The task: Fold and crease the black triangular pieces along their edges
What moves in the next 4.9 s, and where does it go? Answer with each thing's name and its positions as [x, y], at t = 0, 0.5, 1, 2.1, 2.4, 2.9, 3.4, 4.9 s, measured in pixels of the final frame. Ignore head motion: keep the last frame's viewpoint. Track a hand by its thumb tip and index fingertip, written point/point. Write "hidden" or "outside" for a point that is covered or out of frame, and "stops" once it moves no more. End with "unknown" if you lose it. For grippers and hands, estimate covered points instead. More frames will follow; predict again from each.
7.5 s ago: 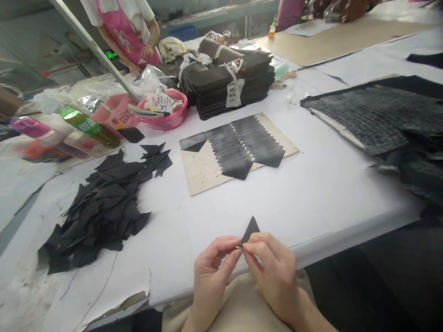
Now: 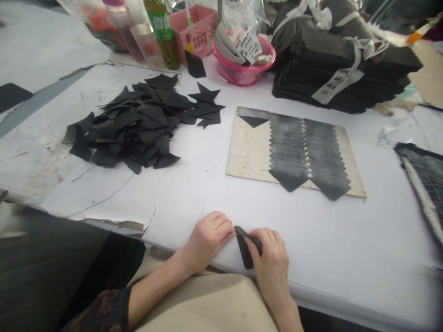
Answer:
black triangular piece: [246, 246] [244, 247] [244, 248] [242, 248] [243, 248] [243, 248] [237, 242] [233, 236]
left hand: [234, 231]/[234, 235] [233, 231]/[234, 234] [233, 231]/[233, 234] [232, 237]/[236, 231] [232, 236]/[236, 231] [231, 237]/[237, 230] [228, 232]/[234, 224] [227, 229]/[234, 224]
right hand: [249, 236]/[250, 240] [250, 237]/[245, 235] [250, 239]/[241, 233] [249, 238]/[242, 234] [250, 238]/[241, 233] [250, 238]/[241, 233] [245, 232]/[237, 227] [241, 230]/[235, 226]

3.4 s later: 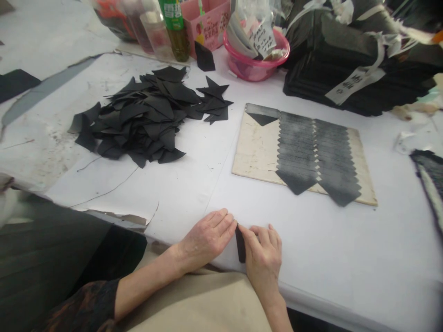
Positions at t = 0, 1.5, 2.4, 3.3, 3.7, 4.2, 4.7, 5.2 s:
black triangular piece: [240, 243] [236, 238] [238, 239] [244, 241] [244, 240] [246, 239] [246, 238] [241, 231]
left hand: [231, 232]/[238, 225] [231, 229]/[238, 225] [231, 229]/[239, 223] [237, 236]/[246, 230] [238, 239]/[247, 233] [242, 245]/[251, 238] [240, 246]/[252, 240] [249, 255]/[258, 250]
right hand: [250, 234]/[241, 228] [245, 232]/[239, 227] [252, 237]/[246, 235] [261, 249]/[252, 242] [264, 250]/[252, 241] [266, 256]/[260, 250] [269, 260]/[259, 249] [271, 262]/[263, 252]

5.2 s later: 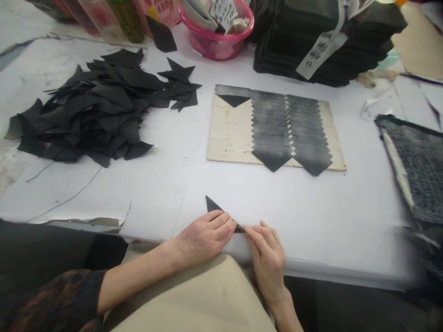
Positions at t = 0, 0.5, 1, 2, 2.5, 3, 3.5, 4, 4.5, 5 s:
black triangular piece: [220, 213] [220, 211] [218, 210] [217, 210] [217, 211] [218, 211] [217, 211] [219, 211] [235, 241] [235, 256]
left hand: [230, 234]/[238, 228] [228, 234]/[240, 227] [229, 234]/[241, 227] [231, 236]/[242, 230] [230, 237]/[243, 230] [230, 239]/[242, 232] [230, 239]/[242, 232] [231, 238]/[242, 233] [244, 235]/[248, 239] [245, 245]/[245, 252]
right hand: [252, 236]/[243, 229] [252, 238]/[247, 234] [251, 237]/[244, 233] [252, 239]/[245, 234] [253, 240]/[244, 232] [256, 241]/[250, 234] [256, 241]/[247, 232] [247, 234]/[247, 235] [252, 242]/[252, 239] [257, 253]/[252, 250]

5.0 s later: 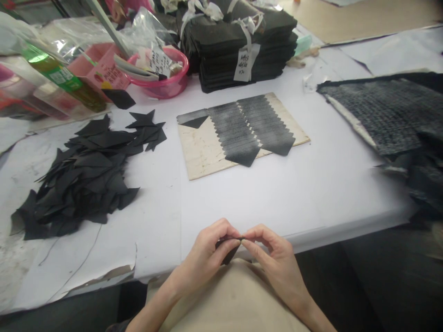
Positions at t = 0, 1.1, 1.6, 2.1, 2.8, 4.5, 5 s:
right hand: [246, 240]/[243, 240] [246, 238]/[245, 238] [247, 237]/[246, 237] [248, 237]/[247, 242] [254, 227]/[253, 237] unknown

